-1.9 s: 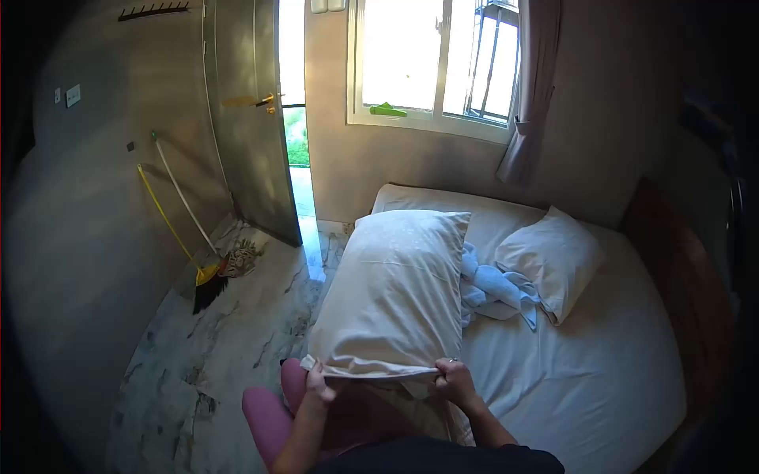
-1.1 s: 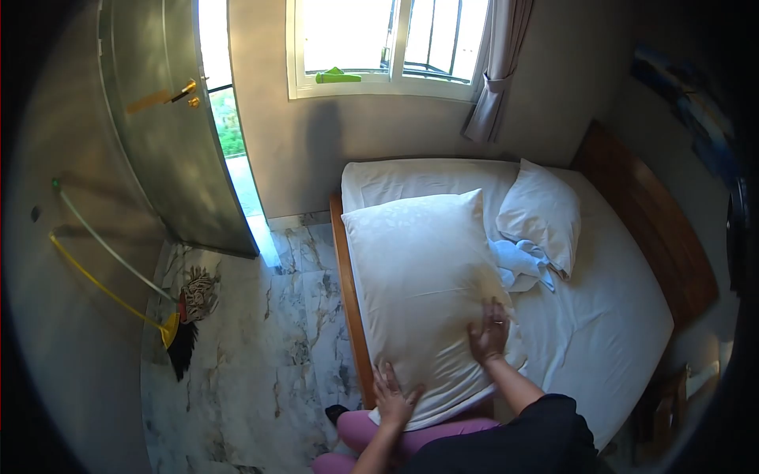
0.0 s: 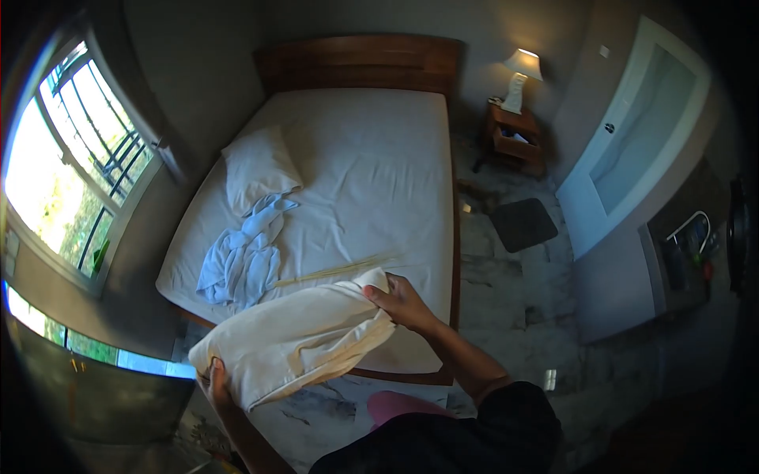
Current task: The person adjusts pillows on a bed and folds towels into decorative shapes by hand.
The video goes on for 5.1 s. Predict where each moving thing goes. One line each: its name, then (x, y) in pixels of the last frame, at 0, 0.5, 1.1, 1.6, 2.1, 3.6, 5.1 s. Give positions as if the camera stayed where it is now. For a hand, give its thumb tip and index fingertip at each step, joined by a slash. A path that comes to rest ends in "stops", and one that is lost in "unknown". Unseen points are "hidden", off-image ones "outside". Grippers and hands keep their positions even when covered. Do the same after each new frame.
white pillow: (296, 335) (475, 304) (538, 231) (524, 176) (491, 112) (405, 90) (402, 107)
left hand: (217, 360)/(211, 350) (469, 300)/(454, 288) (525, 204)/(515, 202) (514, 144)/(507, 145) (482, 89)/(478, 90) (419, 82)/(416, 85) (432, 136)/(428, 141)
right hand: (365, 287)/(362, 286) (564, 281)/(553, 278) (590, 205)/(585, 210) (561, 157)/(559, 161) (519, 83)/(517, 87) (427, 69)/(427, 69) (422, 98)/(420, 95)

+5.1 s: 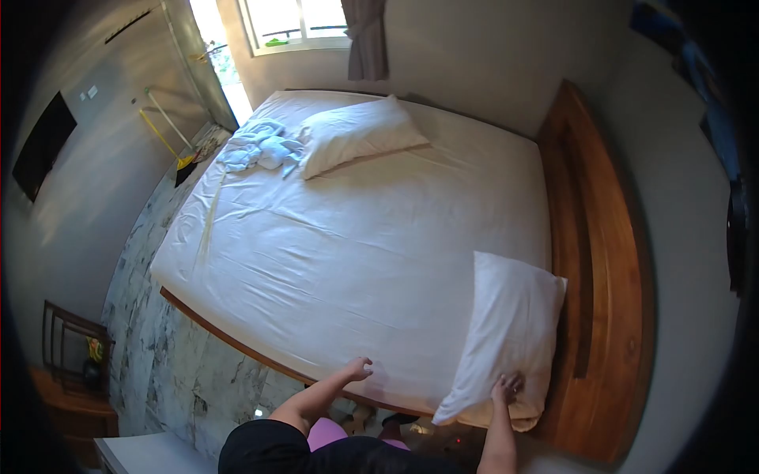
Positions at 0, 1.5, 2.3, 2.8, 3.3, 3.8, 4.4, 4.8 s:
white pillow: (358, 134) (350, 137) (357, 155) (340, 280) (341, 287) (327, 271) (332, 292) (349, 329)
left hand: (373, 373)/(370, 363) (251, 274)/(224, 261) (240, 290)/(217, 272) (272, 343)/(274, 330) (294, 362)/(273, 334) (274, 339)/(266, 321) (160, 277)/(167, 271) (183, 279)/(194, 272)
right hand: (502, 376)/(518, 374) (298, 197)/(315, 177) (344, 130)/(343, 128) (369, 374)/(373, 370) (371, 390)/(370, 388) (350, 347)/(348, 346) (449, 325)/(442, 322) (497, 323)/(500, 324)

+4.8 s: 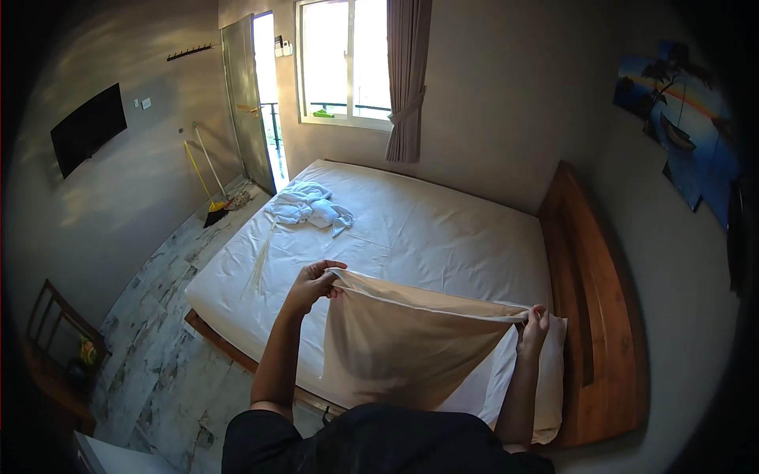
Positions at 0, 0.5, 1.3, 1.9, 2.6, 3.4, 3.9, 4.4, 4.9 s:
white pillow: (415, 344) (416, 305) (361, 317) (349, 327) (353, 343) (356, 366) (361, 343) (436, 251) (432, 334)
left hand: (337, 270)/(345, 267) (331, 277)/(349, 267) (320, 306)/(333, 312) (295, 313)/(307, 319) (277, 322)/(287, 314) (286, 365)/(284, 366) (308, 257)/(311, 254) (327, 312)/(320, 283) (351, 417)/(348, 410)
right hand: (531, 307)/(534, 306) (502, 295)/(502, 289) (363, 345)/(359, 322) (404, 349)/(403, 316) (490, 320)/(495, 316) (515, 321)/(513, 320) (506, 272)/(512, 272) (537, 292)/(541, 296) (488, 401)/(487, 400)

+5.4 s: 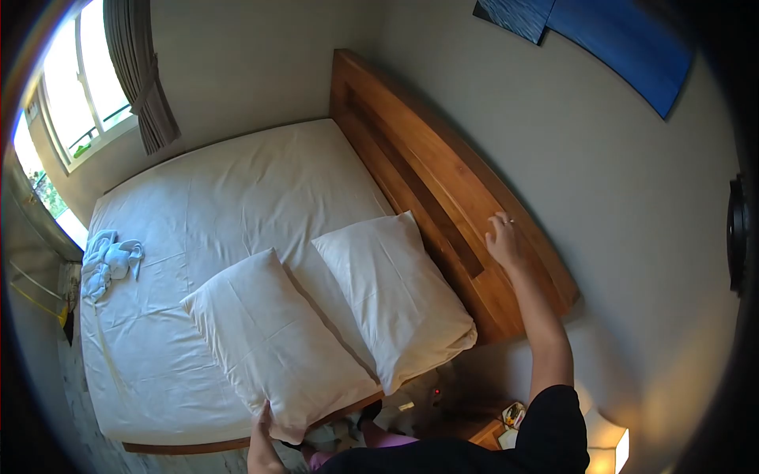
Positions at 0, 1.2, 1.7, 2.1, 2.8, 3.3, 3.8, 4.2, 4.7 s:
white pillow: (395, 294) (395, 294) (395, 294) (395, 294) (395, 294) (390, 286) (377, 275) stops
white pillow: (279, 341) (303, 165) (339, 140) (333, 170) (328, 165) stops
left hand: (270, 401)/(275, 406) (279, 181)/(270, 169) (317, 137)/(313, 133) (309, 190)/(304, 203) (337, 279)/(336, 291) (366, 277)/(367, 275) (333, 263)/(338, 267) (359, 314)/(358, 322) (369, 370)/(356, 357)
right hand: (487, 234)/(491, 220) (455, 174)/(470, 146) (453, 172)/(467, 145) (452, 173)/(466, 145) (454, 174)/(468, 147) (455, 174)/(469, 147) (456, 174)/(469, 148) (456, 173)/(470, 147) (438, 228)/(435, 225)

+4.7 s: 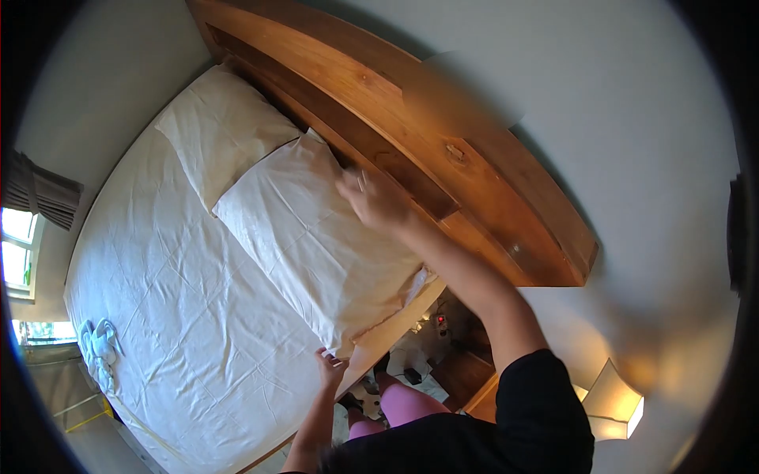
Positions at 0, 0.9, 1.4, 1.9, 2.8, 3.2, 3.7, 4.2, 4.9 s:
straw stick hand broom: (147, 430) (147, 430) (147, 430) (147, 430) (150, 431) outside outside outside outside
left hand: (347, 360)/(329, 349) (339, 371)/(332, 367) (325, 407)/(320, 403) (272, 465)/(271, 462) outside outside outside outside outside
right hand: (350, 192)/(345, 188) (451, 273)/(452, 268) (397, 347)/(395, 345) (267, 416)/(255, 402) (170, 445)/(168, 438) outside outside outside outside

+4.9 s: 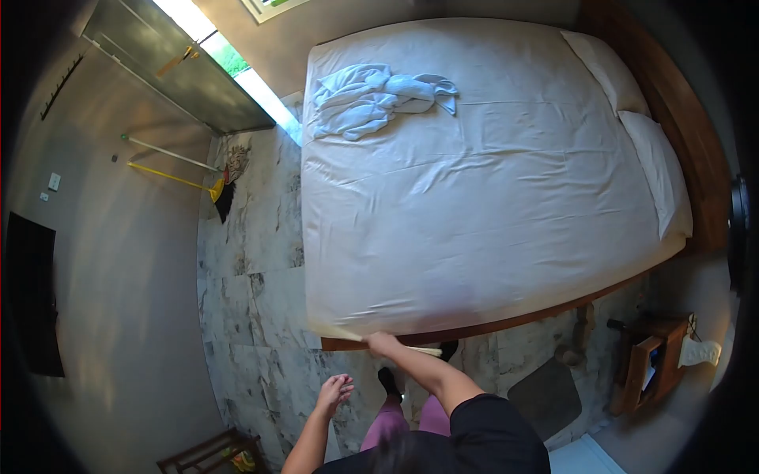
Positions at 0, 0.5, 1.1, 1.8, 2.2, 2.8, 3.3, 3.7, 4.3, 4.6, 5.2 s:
straw stick hand broom: (362, 339) (363, 264) (386, 225) (266, 217) (324, 313) (384, 153) (400, 105) (334, 133) (331, 158) stops
left hand: (341, 377)/(346, 377) (292, 370)/(297, 369) (235, 335)/(241, 334) (223, 212)/(227, 214) (254, 163)/(258, 165) (258, 166)/(263, 168) (288, 176)/(289, 175) (291, 194)/(292, 191) (287, 166)/(289, 162) (293, 174)/(294, 170) (299, 163)/(304, 161)
right hand: (369, 344)/(365, 339) (367, 301)/(369, 296) (377, 246)/(387, 239) (279, 226)/(286, 216) (321, 303)/(329, 310) (371, 190)/(382, 188) (416, 153)/(420, 139) (365, 148)/(358, 139) (378, 147)/(377, 144) (349, 116)/(348, 114) (333, 89)/(335, 85)

